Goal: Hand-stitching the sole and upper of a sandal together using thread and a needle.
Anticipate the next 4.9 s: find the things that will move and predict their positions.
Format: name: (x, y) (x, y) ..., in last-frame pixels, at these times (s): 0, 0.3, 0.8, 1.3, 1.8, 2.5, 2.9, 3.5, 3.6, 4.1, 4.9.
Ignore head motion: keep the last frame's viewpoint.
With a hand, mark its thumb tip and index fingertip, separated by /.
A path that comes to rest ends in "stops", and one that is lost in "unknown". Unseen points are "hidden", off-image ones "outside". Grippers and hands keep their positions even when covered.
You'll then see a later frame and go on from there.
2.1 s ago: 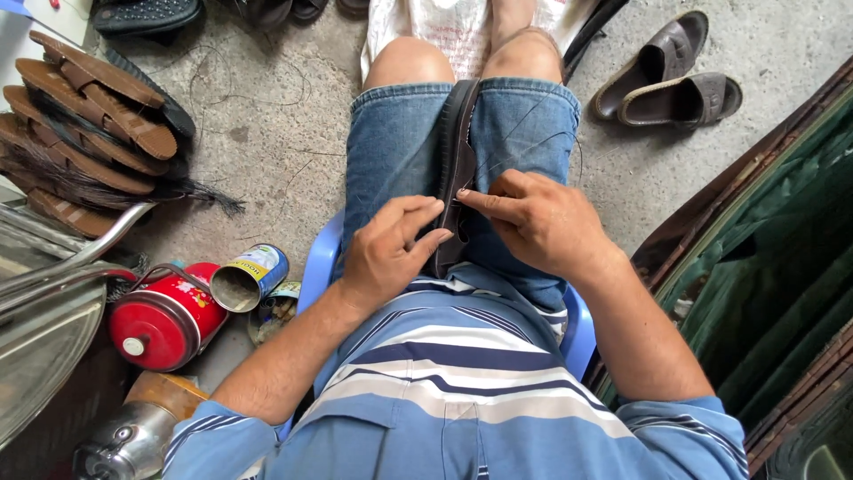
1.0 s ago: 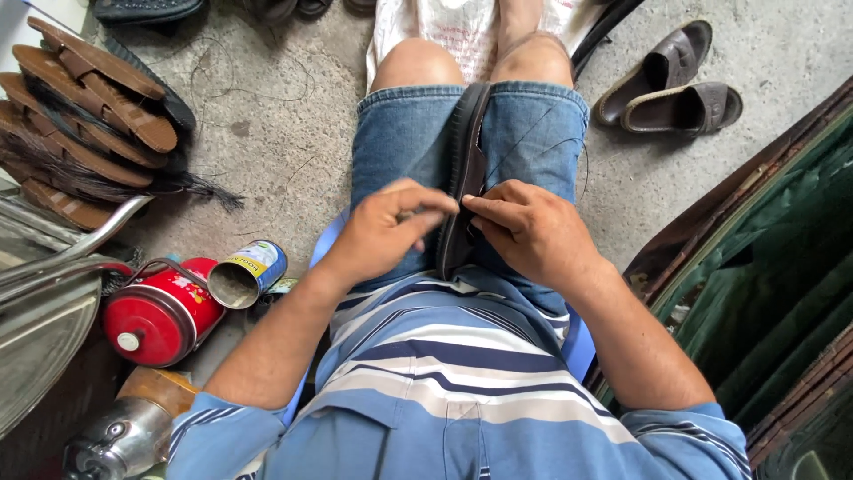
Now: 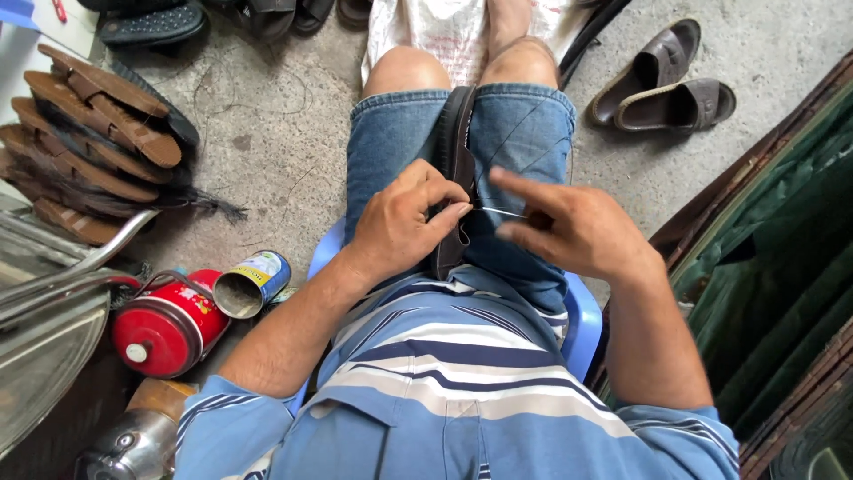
stitching awl needle: (509, 213) (499, 203) (517, 195) (512, 188) (467, 224) (491, 212) (487, 199) (482, 200) (466, 200) (457, 198) (449, 199)
thin black thread: (475, 208) (466, 210) (478, 207) (470, 195) (456, 229) (467, 213) (451, 202) hidden hidden hidden (435, 211)
left hand: (465, 208)/(467, 197) (446, 195)/(454, 180) (466, 205)/(463, 196) (454, 199)/(455, 193) (449, 234)/(450, 227) (415, 220)/(422, 213) (420, 239)/(426, 194) (311, 153)/(305, 158) (351, 163)/(354, 142) (448, 223)/(442, 207) (432, 231)/(437, 216)
right hand: (507, 230)/(490, 171) (484, 214)/(486, 191) (491, 193)/(490, 206) (482, 182)/(480, 169) (468, 231)/(473, 221) (496, 219)/(485, 186) (475, 204)/(474, 192) (498, 212)/(476, 186) (492, 211)/(468, 194) (493, 207)/(456, 193) (481, 210)/(465, 197)

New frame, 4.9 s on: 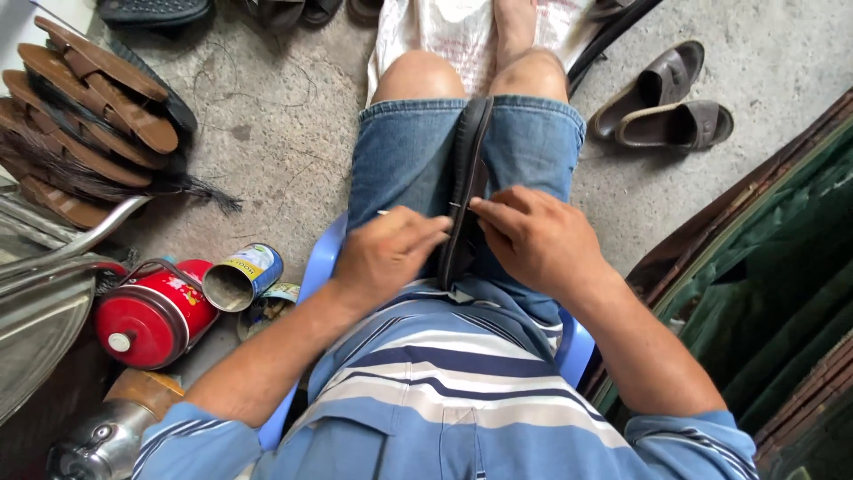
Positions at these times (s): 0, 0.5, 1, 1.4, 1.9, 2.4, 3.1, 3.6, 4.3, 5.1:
stitching awl needle: (458, 205) (461, 205) (493, 217) (518, 226) (476, 223) (484, 212) (496, 196) (494, 194) (471, 198) (458, 204)
thin black thread: (443, 216) (443, 203) (511, 207) (495, 211) (468, 231) (482, 226) (465, 192) hidden hidden hidden
left hand: (438, 236)/(445, 221) (435, 210)/(440, 182) (463, 225)/(480, 193) (482, 214)/(489, 205) (457, 238)/(461, 230) (449, 242)/(459, 219) (452, 242)/(449, 191) (397, 188)/(406, 184) (456, 226)/(452, 200) (438, 232)/(446, 217)
right hand: (490, 218)/(475, 205) (488, 224)/(473, 206) (569, 234)/(541, 200) (526, 233)/(508, 186) (476, 232)/(484, 222) outside/(803, 181) (486, 197)/(486, 185) (502, 226)/(495, 192) (511, 219)/(477, 196) (490, 219)/(473, 204)

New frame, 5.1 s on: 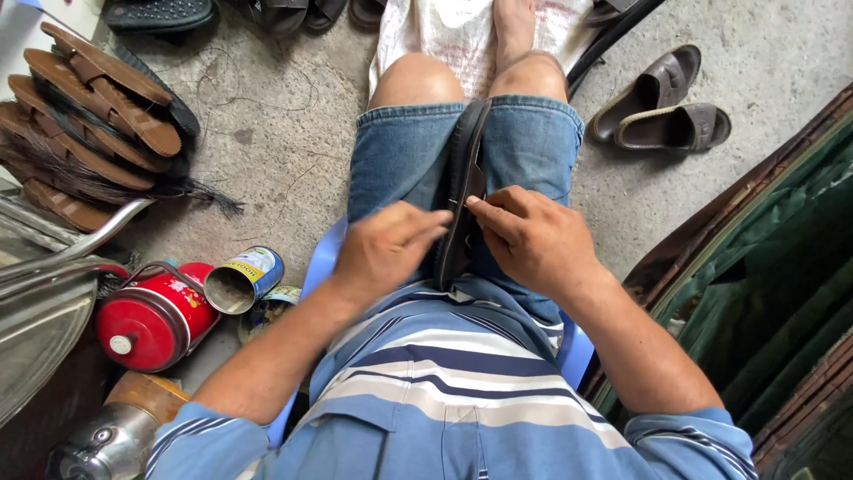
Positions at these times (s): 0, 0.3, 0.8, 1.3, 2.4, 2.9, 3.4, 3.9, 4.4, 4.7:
stitching awl needle: (457, 203) (460, 200) (492, 209) (525, 219) (511, 202) (497, 224) (498, 218) (500, 211) (501, 204) (491, 201)
thin black thread: hidden (446, 210) (467, 208) (487, 205) (472, 199) (463, 227) (478, 218) (447, 211) (477, 201) hidden
left hand: (438, 230)/(445, 215) (434, 227)/(443, 223) (432, 213)/(475, 181) (474, 207)/(479, 198) (461, 201)/(466, 192) (451, 227)/(457, 222) (451, 226)/(455, 219) (419, 229)/(426, 226) (437, 211)/(447, 191) (339, 176)/(374, 157)
right hand: (489, 218)/(472, 203) (490, 219)/(471, 202) (516, 230)/(482, 196) (509, 239)/(502, 185) (484, 203)/(477, 197) (469, 230)/(471, 229) (845, 199)/outside (485, 209)/(483, 199) (484, 195)/(480, 190) (506, 221)/(499, 172)

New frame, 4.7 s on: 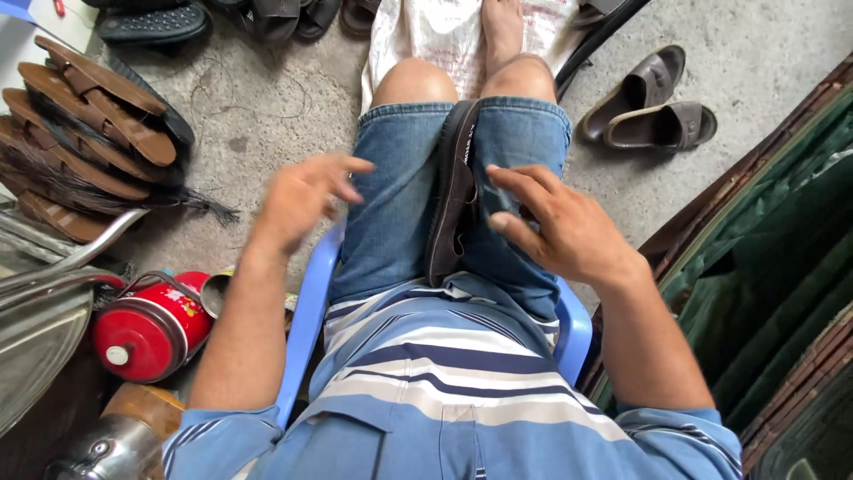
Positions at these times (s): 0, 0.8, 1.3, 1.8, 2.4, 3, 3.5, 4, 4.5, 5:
stitching awl needle: (480, 199) (457, 194) (453, 190) (452, 188) (450, 186) (452, 188) (474, 190) (498, 192) (492, 190) (486, 187)
thin black thread: hidden hidden hidden (421, 209) (430, 200) (438, 190) (493, 196) (468, 191) (458, 214) (484, 196)
left hand: (332, 179)/(365, 159) (443, 220)/(446, 195) (453, 227)/(455, 199) (389, 234)/(396, 225) (438, 208)/(453, 170) (432, 206)/(440, 166) (454, 209)/(472, 172) (454, 195)/(460, 186) (443, 217)/(445, 213) (423, 211)/(429, 184)
right hand: (495, 217)/(487, 170) (492, 205)/(459, 184) (481, 198)/(466, 190) (479, 201)/(469, 190) (478, 204)/(462, 185) (478, 204)/(459, 184) (552, 220)/(514, 188) (474, 201)/(465, 171) (496, 207)/(492, 203) (523, 185)/(524, 154)

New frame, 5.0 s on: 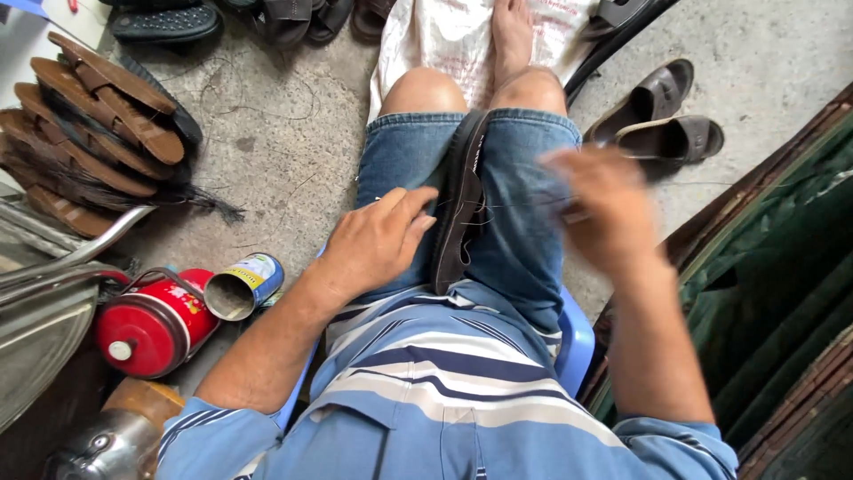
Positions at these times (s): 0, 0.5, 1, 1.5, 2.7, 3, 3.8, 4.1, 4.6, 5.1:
stitching awl needle: (493, 199) (487, 197) (492, 210) (464, 194) (460, 196) (456, 196) (500, 215) (520, 224) (477, 223) (484, 211)
thin black thread: (490, 208) (442, 207) (468, 209) hidden hidden (438, 205) (495, 200) (483, 214) (463, 223) (480, 222)
left hand: (429, 221)/(436, 195) (422, 227)/(435, 202) (384, 204)/(406, 194) (451, 228)/(448, 192) (429, 225)/(434, 213) (416, 221)/(423, 221) (464, 216)/(475, 183) (470, 207)/(474, 198) (453, 227)/(456, 221) (453, 241)/(458, 236)
right hand: (529, 198)/(531, 168) (477, 193)/(476, 184) (477, 219)/(488, 199) (503, 210)/(471, 191) (492, 213)/(473, 196) (487, 213)/(465, 198) (557, 217)/(513, 188) (517, 240)/(505, 177) (470, 226)/(474, 217) outside

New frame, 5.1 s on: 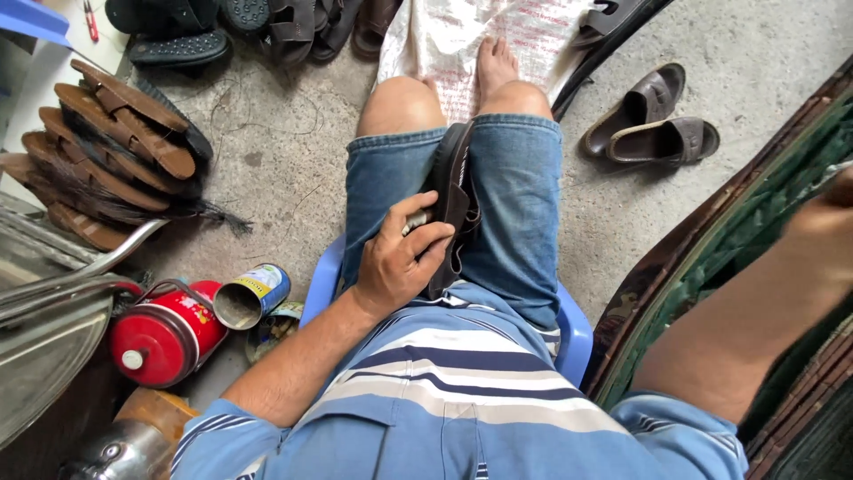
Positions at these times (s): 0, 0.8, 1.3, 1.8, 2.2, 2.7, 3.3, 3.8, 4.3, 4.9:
stitching awl needle: (474, 210) (484, 190) (483, 198) (447, 197) (447, 194) (445, 195) (443, 195) (450, 194) hidden hidden
thin black thread: (477, 227) (420, 203) (450, 198) hidden hidden hidden (418, 207) (440, 199) (486, 196) (458, 207)
left hand: (445, 239)/(449, 234) (384, 201)/(397, 193) (404, 219)/(420, 197) (418, 216)/(419, 176) (439, 226)/(436, 200) (445, 231)/(444, 202) (391, 220)/(400, 215) (436, 213)/(453, 176) (462, 222)/(466, 176) (447, 199)/(451, 192)
right hand: (842, 196)/(842, 190) (460, 198)/(464, 192) (460, 209)/(460, 199) (483, 204)/(454, 196) (487, 204)/(454, 192) (483, 195)/(452, 188) (473, 200)/(459, 196) (477, 208)/(458, 190) (542, 208)/(510, 177) (460, 216)/(454, 217)

